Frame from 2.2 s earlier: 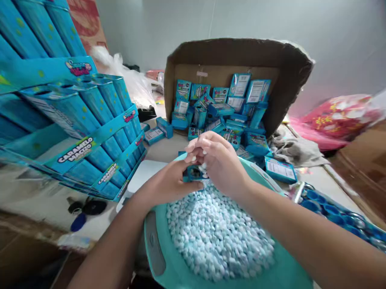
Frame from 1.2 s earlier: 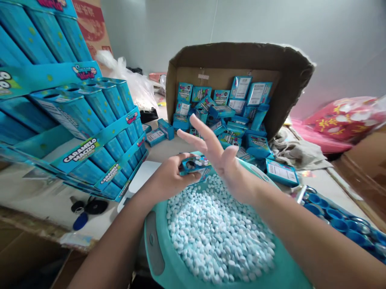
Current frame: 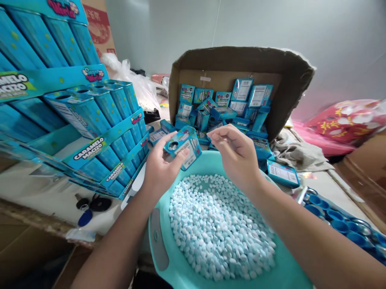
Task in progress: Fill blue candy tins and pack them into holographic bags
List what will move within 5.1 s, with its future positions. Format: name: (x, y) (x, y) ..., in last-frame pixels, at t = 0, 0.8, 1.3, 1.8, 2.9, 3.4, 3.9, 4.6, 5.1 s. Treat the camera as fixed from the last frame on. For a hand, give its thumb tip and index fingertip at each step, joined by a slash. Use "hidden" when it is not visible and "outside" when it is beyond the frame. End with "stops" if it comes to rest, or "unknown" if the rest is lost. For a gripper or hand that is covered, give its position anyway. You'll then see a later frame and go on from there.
blue candy tin: (183, 148) (156, 165) (156, 165) (158, 163) (183, 149) (156, 163) (153, 167) (152, 166) (173, 147)
left hand: (187, 149)/(178, 132) (157, 141)/(154, 145) (149, 137)/(147, 141) (162, 170)/(157, 147) (181, 157)/(187, 141) (165, 161)/(156, 147) (141, 138)/(141, 131) (158, 161)/(149, 146) (174, 161)/(181, 155)
right hand: (215, 134)/(209, 138) (196, 204)/(190, 204) (202, 202)/(196, 207) (191, 188)/(191, 187) (197, 137)/(184, 155) (190, 225)/(182, 195) (197, 207)/(193, 208) (195, 204)/(193, 206) (197, 200)/(201, 203)

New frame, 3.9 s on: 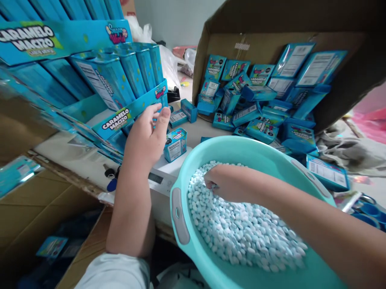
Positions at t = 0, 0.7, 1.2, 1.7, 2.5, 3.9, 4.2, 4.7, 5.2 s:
blue candy tin: (176, 145) (174, 145) (203, 124) (190, 133) (177, 146) hidden (54, 71) (50, 47) (51, 85)
left hand: (168, 111)/(165, 105) (181, 140)/(171, 124) (199, 141)/(210, 136) (187, 139)/(190, 127) (161, 112)/(162, 109) unknown
right hand: (217, 192)/(212, 193) (216, 189)/(213, 191) (218, 185)/(223, 189) (215, 189)/(218, 189) (218, 192)/(211, 188) (217, 200)/(212, 189) (216, 198)/(214, 190) (226, 156)/(221, 154) (252, 140)/(262, 121)

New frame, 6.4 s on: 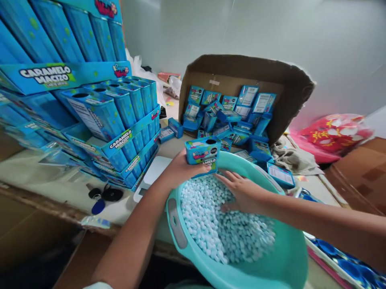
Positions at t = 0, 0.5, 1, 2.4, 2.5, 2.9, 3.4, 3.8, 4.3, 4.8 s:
blue candy tin: (203, 156) (212, 156) (212, 162) (214, 181) (216, 181) (217, 180) (218, 183) (219, 178) (208, 161) (209, 162)
left hand: (213, 168)/(212, 155) (211, 168)/(211, 158) (206, 171)/(211, 160) (213, 194)/(215, 176) (213, 193)/(215, 176) (216, 194)/(218, 175) (224, 198)/(222, 175) (219, 192)/(222, 170) (214, 172)/(206, 156) (212, 173)/(207, 158)
right hand: (221, 210)/(216, 175) (213, 175)/(208, 175) (197, 182)/(186, 193) (254, 148)/(252, 158) (253, 148)/(248, 158) (252, 146)/(244, 163) (259, 152)/(243, 168) (258, 155)/(234, 158) (215, 232)/(207, 197) (202, 216)/(191, 179)

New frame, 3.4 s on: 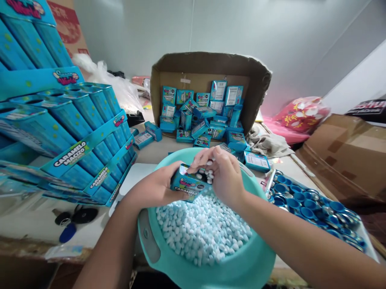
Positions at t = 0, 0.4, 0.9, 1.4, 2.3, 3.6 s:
blue candy tin: (189, 182) (190, 177) (179, 162) (179, 163) (179, 163) (187, 180)
left hand: (194, 197)/(193, 174) (190, 191)/(192, 169) (185, 172)/(177, 157) (183, 174)/(177, 159) (186, 175)/(179, 159) (189, 194)/(187, 177)
right hand: (214, 146)/(201, 165) (211, 150)/(191, 156) (191, 234)/(187, 198) (185, 218)/(170, 182) (183, 217)/(175, 208) (199, 148)/(202, 152)

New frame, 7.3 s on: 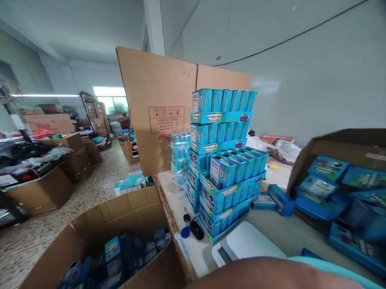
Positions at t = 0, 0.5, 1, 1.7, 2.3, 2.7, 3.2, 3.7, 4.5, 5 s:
blue candy tin: hidden hidden outside outside (352, 277) outside outside outside outside (346, 269)

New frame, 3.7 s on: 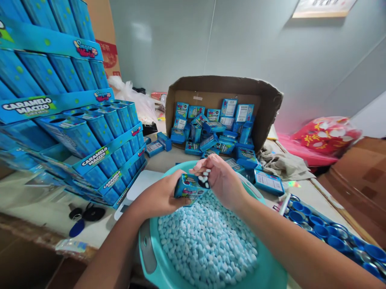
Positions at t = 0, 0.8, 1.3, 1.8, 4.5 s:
blue candy tin: (191, 187) (191, 183) (177, 168) (180, 170) hidden
left hand: (191, 202)/(192, 182) (194, 196)/(193, 173) (185, 175)/(177, 162) (187, 177)/(178, 164) unknown
right hand: (210, 156)/(211, 166) (195, 172)/(191, 158) (194, 212)/(191, 200) (203, 237)/(192, 224) (211, 161)/(202, 165)

